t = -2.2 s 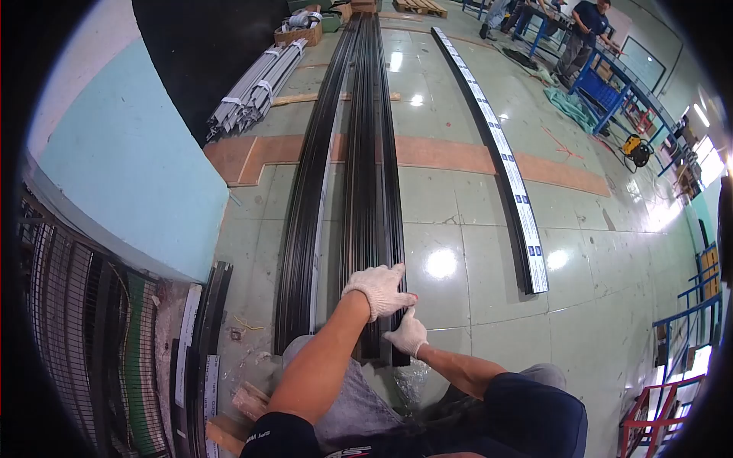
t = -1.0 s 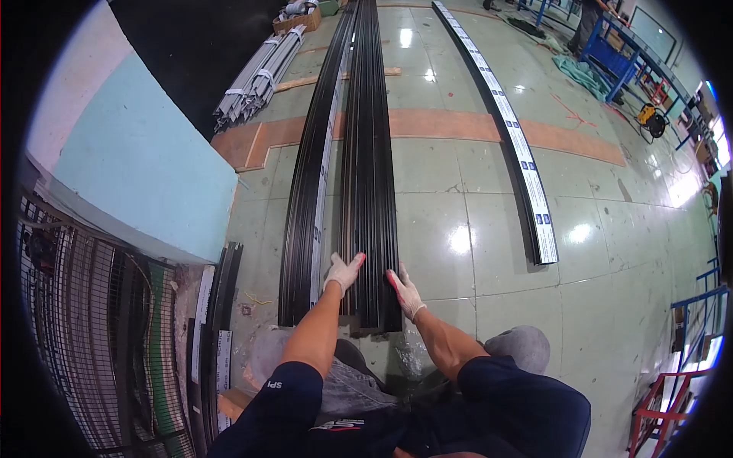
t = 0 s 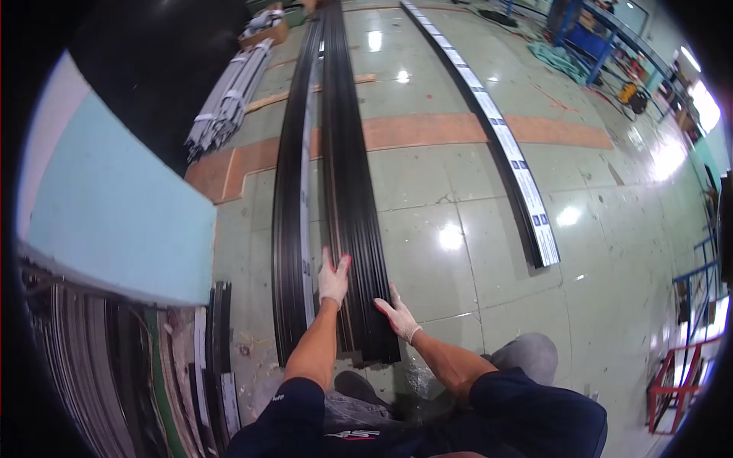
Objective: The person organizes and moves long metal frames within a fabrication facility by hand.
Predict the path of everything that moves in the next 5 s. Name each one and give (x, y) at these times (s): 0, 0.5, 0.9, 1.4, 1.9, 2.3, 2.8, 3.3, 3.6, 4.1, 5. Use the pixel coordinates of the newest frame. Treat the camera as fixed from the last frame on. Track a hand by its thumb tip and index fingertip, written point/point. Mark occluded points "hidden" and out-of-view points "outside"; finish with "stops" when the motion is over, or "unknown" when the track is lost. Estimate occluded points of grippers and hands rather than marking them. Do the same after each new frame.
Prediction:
long black metal profile with white labelled film: (487, 112) (487, 112) (550, 132) (537, 145) (543, 164) (538, 154) (535, 164) (538, 153) (538, 153) (525, 151) (507, 146)
left hand: (345, 256)/(323, 246) (349, 258)/(320, 253) (368, 309)/(345, 271) (372, 339)/(342, 305) (385, 335)/(354, 303) (384, 348)/(357, 306) (382, 354)/(351, 314) (400, 328)/(374, 286) (421, 318)/(397, 280) (386, 342)/(356, 306) (412, 310)/(390, 282)
right hand: (376, 297)/(391, 282) (440, 281)/(452, 273) (535, 269)/(562, 239) (545, 262)/(558, 237) (565, 246)/(565, 244) (562, 249)/(571, 247) (559, 255)/(578, 252) (565, 308)/(573, 307) (565, 275)/(587, 266) (554, 254)/(566, 252) (498, 251)/(520, 235)

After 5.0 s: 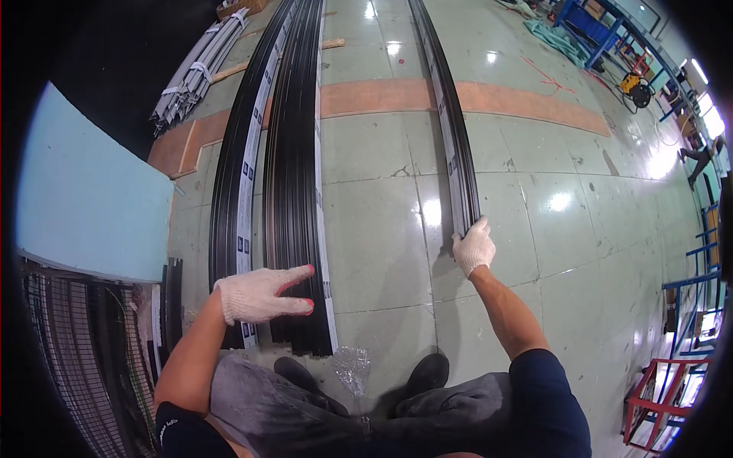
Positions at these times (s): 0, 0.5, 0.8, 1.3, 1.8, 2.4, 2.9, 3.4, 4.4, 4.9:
long black metal profile with white labelled film: (447, 97) (438, 89) (442, 87) (437, 100) (308, 108) (313, 92) (318, 94) (322, 92) (298, 108) (301, 91)
left hand: (312, 309)/(302, 269) (311, 297)/(300, 265) (316, 296)/(303, 264) (289, 328)/(282, 281) (282, 358)/(283, 298) (293, 336)/(298, 284) (281, 327)/(284, 276) (262, 329)/(265, 282) (266, 343)/(267, 287) (274, 288)/(276, 258)
right hand: (457, 237)/(486, 219) (484, 236)/(509, 215) (497, 232)/(519, 213) (507, 231)/(525, 217) (367, 264)/(389, 249) (362, 230)/(387, 217) (367, 226)/(389, 210) (382, 222)/(406, 200) (335, 228)/(356, 216) (326, 237)/(352, 220)

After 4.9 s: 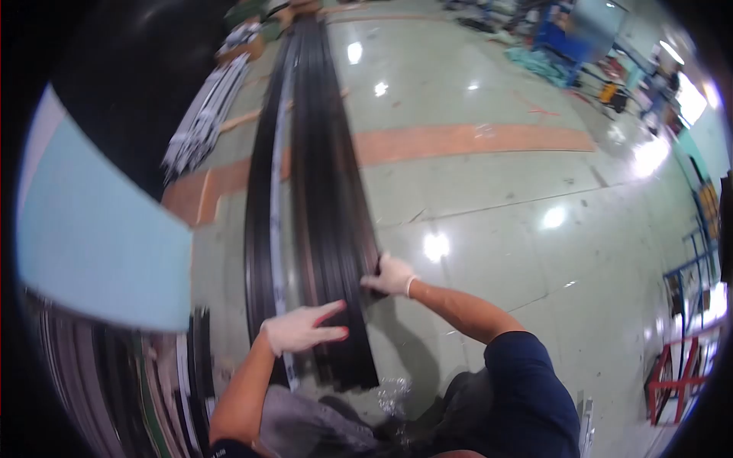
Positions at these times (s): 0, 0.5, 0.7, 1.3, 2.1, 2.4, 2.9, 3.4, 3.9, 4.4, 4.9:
long black metal profile with white labelled film: (347, 155) (328, 116) (328, 116) (328, 116) (328, 116) (328, 116) (328, 116) hidden hidden hidden hidden
left hand: (344, 331)/(333, 304) (492, 418)/(461, 404) unknown
right hand: (367, 282)/(386, 265) (604, 414)/(603, 415) (634, 448)/(631, 444) (716, 273)/(706, 295) (696, 238)/(692, 250) (707, 209)/(704, 217) (704, 193)/(702, 204) (700, 190)/(697, 199) unknown

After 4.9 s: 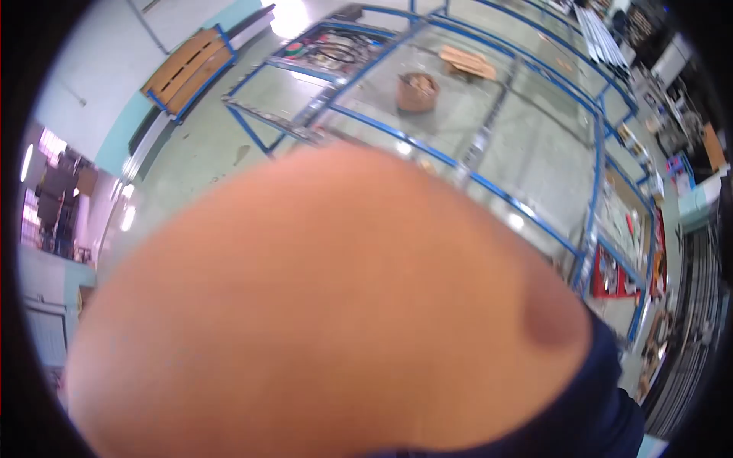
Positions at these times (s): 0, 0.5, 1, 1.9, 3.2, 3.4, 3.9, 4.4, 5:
long dark metal profile bundle with wrapped ends: hidden hidden (104, 401) (104, 401) (97, 389) (97, 389) (154, 432) stops
left hand: (337, 403)/(342, 410) (249, 348)/(252, 356) (187, 298)/(192, 304) (141, 325)/(155, 325) (119, 343)/(128, 347) (119, 340)/(128, 344) (133, 333)/(141, 332) (95, 352)/(96, 357) (97, 375)/(99, 379)
right hand: (156, 408)/(142, 398) (321, 251)/(330, 249) (281, 225)/(286, 225) (157, 220)/(162, 218) (111, 291)/(112, 288) (105, 309)/(107, 305) (107, 323)/(109, 320) (101, 310)/(103, 307) (103, 330)/(104, 327)

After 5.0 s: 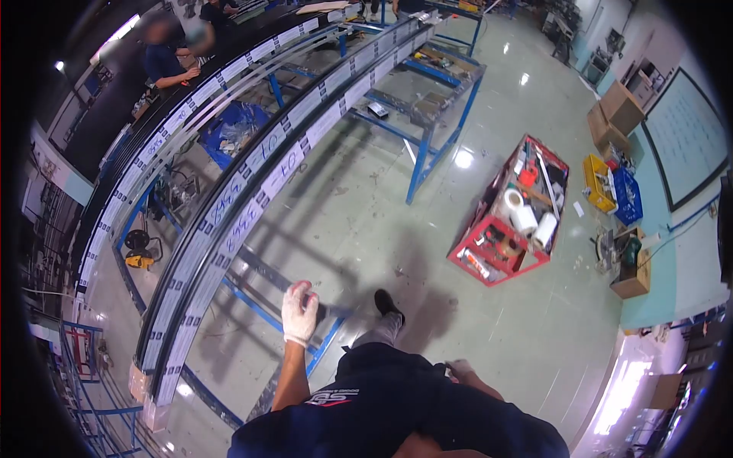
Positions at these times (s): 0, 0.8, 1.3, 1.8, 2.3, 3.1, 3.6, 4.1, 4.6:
long dark metal profile bundle with wrapped ends: (275, 183) (318, 150) (347, 176) (347, 178) (335, 169) (322, 176) (326, 166) (318, 189) (292, 215)
left hand: (313, 298)/(306, 284) (281, 175)/(267, 165) (299, 203)/(284, 183) (305, 187)/(278, 168) (290, 168)/(280, 166) (271, 150)/(261, 154) (270, 157)/(261, 158) (263, 162)/(251, 166) (195, 258)/(188, 263)
right hand: (444, 363)/(447, 367) (374, 141)/(375, 151) (354, 107)/(352, 113) (386, 105)/(368, 109) (374, 88)/(364, 104) (346, 80)/(347, 72) (276, 153)/(275, 140) (331, 102)/(321, 92) (316, 81)/(317, 78)

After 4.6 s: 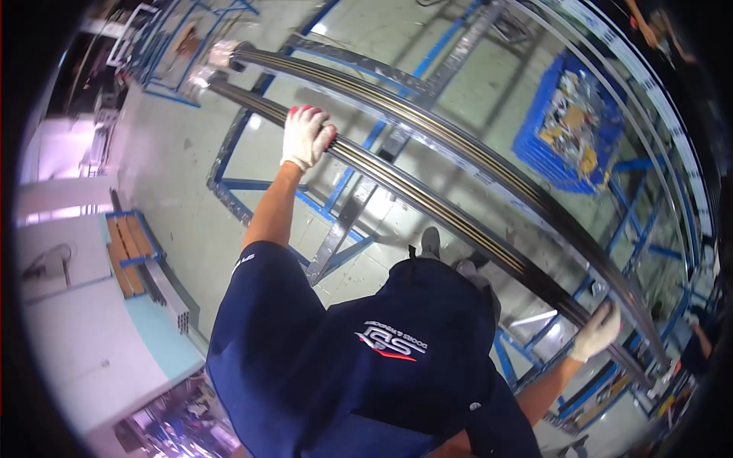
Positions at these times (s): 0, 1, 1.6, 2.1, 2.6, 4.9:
long dark metal profile bundle with wrapped ends: (447, 218) (515, 266) (551, 295) (557, 294) (570, 304) hidden
left hand: (332, 130)/(327, 116) (326, 132)/(342, 126) (450, 130)/(438, 117) (449, 138)/(422, 111) (393, 132)/(356, 114) unknown
right hand: (602, 306)/(610, 302) (581, 342)/(574, 319) (575, 331)/(579, 299) (578, 332)/(581, 299) (587, 336)/(576, 331) unknown

